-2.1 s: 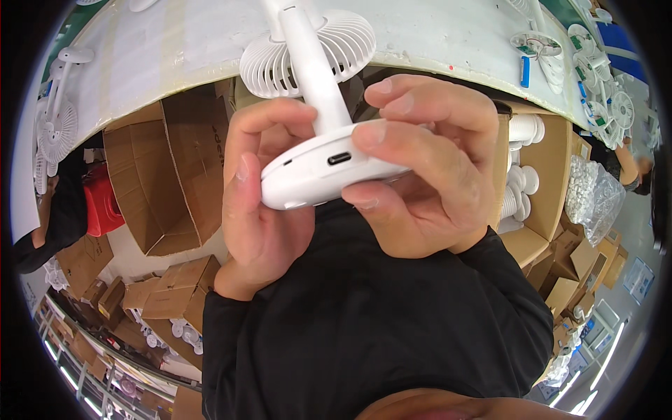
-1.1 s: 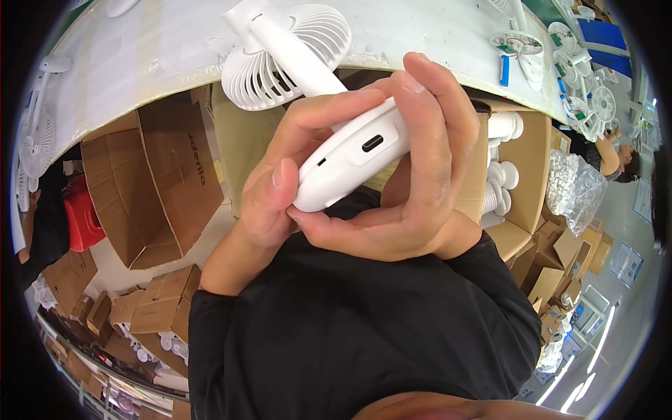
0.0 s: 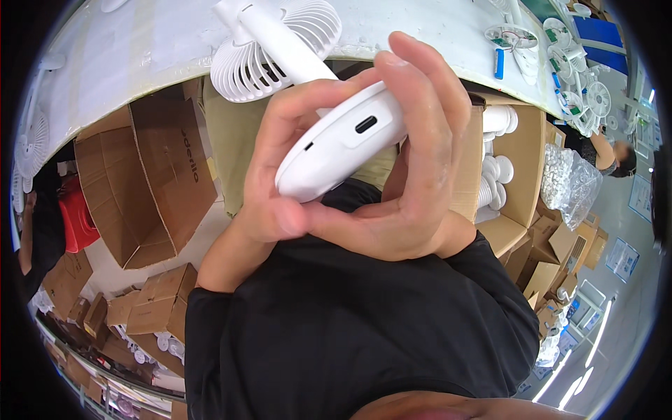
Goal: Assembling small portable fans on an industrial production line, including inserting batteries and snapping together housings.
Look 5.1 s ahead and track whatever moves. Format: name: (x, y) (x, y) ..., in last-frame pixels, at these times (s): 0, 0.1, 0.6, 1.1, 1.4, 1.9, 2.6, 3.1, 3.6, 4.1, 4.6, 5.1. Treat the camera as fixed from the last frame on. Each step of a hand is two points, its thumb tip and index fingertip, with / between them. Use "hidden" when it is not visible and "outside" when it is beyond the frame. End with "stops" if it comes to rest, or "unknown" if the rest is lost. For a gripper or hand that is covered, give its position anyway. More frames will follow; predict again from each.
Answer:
white portable fan with closed base: (310, 84) (302, 88) (303, 90) outside outside outside (320, 159) (340, 172) (330, 145) (360, 147) (325, 134) (339, 147)
left hand: (294, 217)/(358, 89) (310, 230)/(351, 100) (287, 184)/(263, 122) (172, 26)/(195, 12) (186, 15)/(208, 10) (173, 22)/(200, 35) (107, 284)/(179, 186) (87, 233)/(197, 178) (148, 334)/(255, 232) (177, 357)/(273, 249) (170, 287)/(261, 231) (137, 295)/(258, 243)
right hand: (308, 172)/(356, 66) (316, 183)/(354, 67) (313, 176)/(313, 120) outside outside outside (285, 243)/(211, 142) (304, 249)/(226, 125) (296, 237)/(232, 134) (301, 264)/(232, 176) (281, 250)/(237, 160) (287, 265)/(242, 145)

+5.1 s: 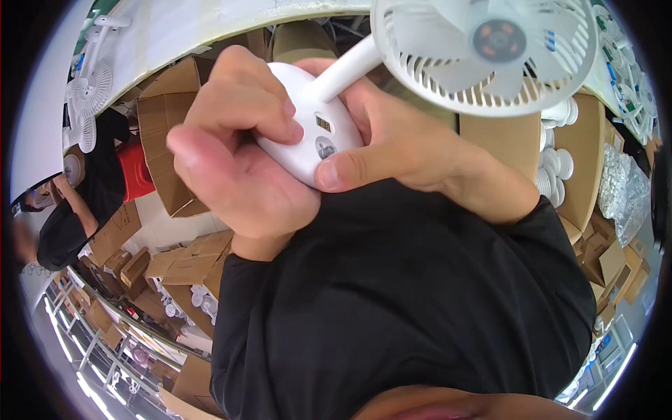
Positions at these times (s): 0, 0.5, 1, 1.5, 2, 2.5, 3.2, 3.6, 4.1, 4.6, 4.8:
white portable fan with closed base: (383, 73) (393, 60) (405, 79) (384, 53) hidden hidden hidden hidden hidden hidden hidden
left hand: (159, 140)/(289, 129) (196, 174)/(323, 127) (197, 117)/(308, 73) (210, 78)/(265, 89) outside outside (285, 13)/(281, 3) (279, 17)/(276, 5) outside outside outside
right hand: (318, 174)/(297, 81) (327, 169)/(303, 64) (331, 166)/(297, 37) (288, 133)/(270, 65) outside unknown

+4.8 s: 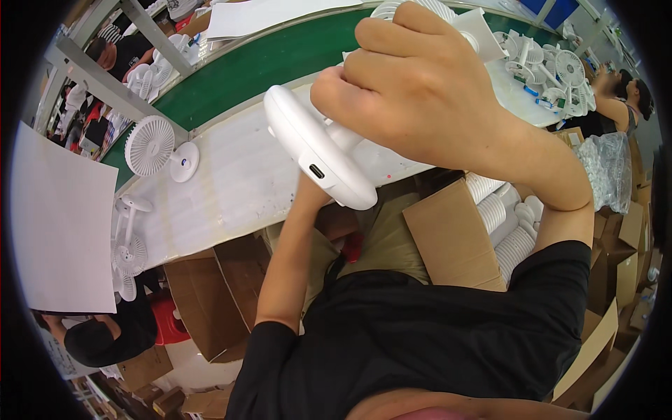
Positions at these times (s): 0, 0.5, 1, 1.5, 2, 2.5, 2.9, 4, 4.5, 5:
white portable fan with removable base cover: (357, 121) (273, 114) (275, 116) (278, 126) (282, 137) (279, 125) (291, 114) (310, 113) (299, 113) (353, 111)
left hand: (349, 153)/(336, 127) (230, 189)/(231, 183) (234, 189)/(235, 185) (237, 196)/(239, 192) (243, 207)/(245, 203) (259, 196)/(257, 193) (265, 186)/(264, 181) (271, 176)/(273, 173) (266, 179)/(267, 178) (306, 113)/(305, 93)
right hand: (367, 78)/(381, 88) (257, 112)/(254, 106) (259, 114)/(255, 106) (259, 127)/(255, 118) (265, 139)/(260, 130) (278, 130)/(274, 121) (281, 113)/(280, 108) (294, 113)/(290, 103) (294, 110)/(290, 105) (330, 115)/(325, 106)

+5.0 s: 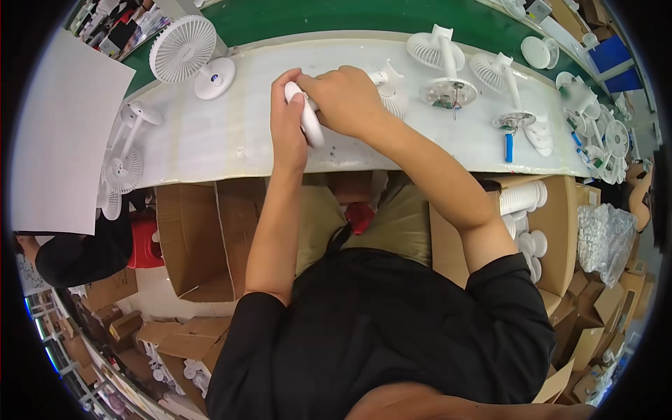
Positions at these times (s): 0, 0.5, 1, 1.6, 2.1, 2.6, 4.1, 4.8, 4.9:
white portable fan with removable base cover: (344, 103) (339, 97) (339, 69) (331, 78) (326, 88) (340, 89) (330, 69) (358, 42) (365, 36)
round white base cover: hidden hidden hidden hidden hidden hidden (274, 76) (271, 93) (297, 84)
blue cylindrical battery: hidden hidden hidden hidden hidden hidden (276, 66) (326, 86) (317, 69)
left hand: (290, 98)/(297, 74) (240, 94)/(258, 65) (257, 120)/(258, 110) (259, 118)/(256, 101) (246, 119)/(244, 100) (265, 75)/(279, 64) (250, 90)/(232, 68) (285, 99)/(256, 66) (316, 99)/(286, 63)
right hand: (319, 102)/(315, 92) (304, 86)/(306, 77) (312, 39)/(315, 41) (311, 62)/(316, 59) (294, 86)/(299, 80) (307, 88)/(311, 87) (297, 66)/(301, 63) (352, 35)/(352, 24) (363, 23)/(360, 11)

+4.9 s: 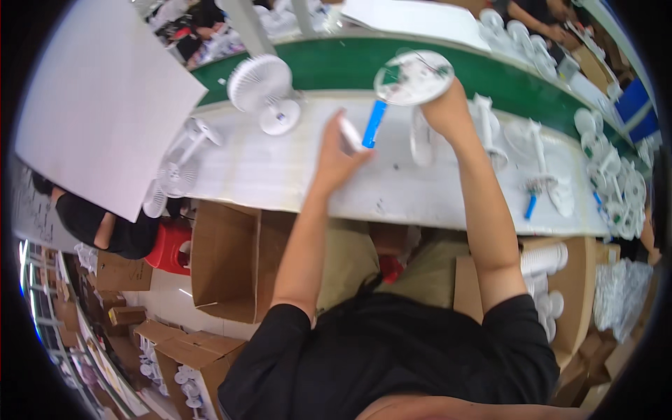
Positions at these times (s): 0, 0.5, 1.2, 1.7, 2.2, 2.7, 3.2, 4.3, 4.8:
white portable fan with removable base cover: (420, 100) (391, 106) (288, 50) stops
white portable fan: hidden hidden (339, 122) (296, 173) (275, 154) (282, 139) (254, 135) (232, 115) (214, 125)
round white base cover: (351, 134) (370, 100) (364, 76) (360, 76) (382, 95) (418, 140) (451, 128) stops
blue cylindrical battery: (374, 124) (362, 67) (313, 52) stops
left hand: (367, 151)/(344, 113) (379, 154)/(369, 132) (321, 163)/(333, 149) (268, 218)/(281, 198) (244, 200)/(261, 182) (277, 162)/(291, 153) (218, 179)/(229, 165) (213, 131)/(209, 135) (243, 126)/(216, 116)
right hand: (418, 87)/(415, 74) (406, 74)/(400, 67) (407, 114)/(401, 105) (359, 90)/(364, 81) (390, 119)/(402, 116) (432, 165)/(432, 153) (461, 133)/(458, 123) (461, 157)/(459, 150) (464, 157)/(462, 150)

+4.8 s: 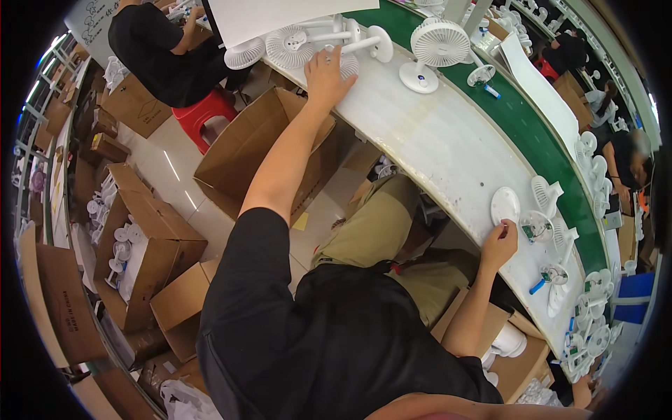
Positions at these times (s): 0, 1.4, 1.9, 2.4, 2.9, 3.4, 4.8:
white portable fan with removable base cover: (480, 73) (430, 78) (419, 177) (422, 184) (433, 183) (447, 173) (427, 167)
round white base cover: (505, 207) (450, 207) (488, 198) stops
blue cylindrical battery: (491, 92) (438, 114) (405, 244) (397, 235) (414, 243) (435, 229) (433, 174)
left hand: (353, 74)/(338, 49) (414, 65)/(419, 67) (422, 156)/(435, 151) (422, 171)/(427, 165) (427, 164)/(435, 156) (430, 153)/(435, 146) (394, 149)/(399, 141)
right hand: (501, 229)/(502, 223) (432, 200)/(446, 186) (454, 193)/(459, 178) (459, 205)/(472, 193) (448, 175)/(447, 164) (462, 238)/(479, 227) (409, 202)/(423, 184)

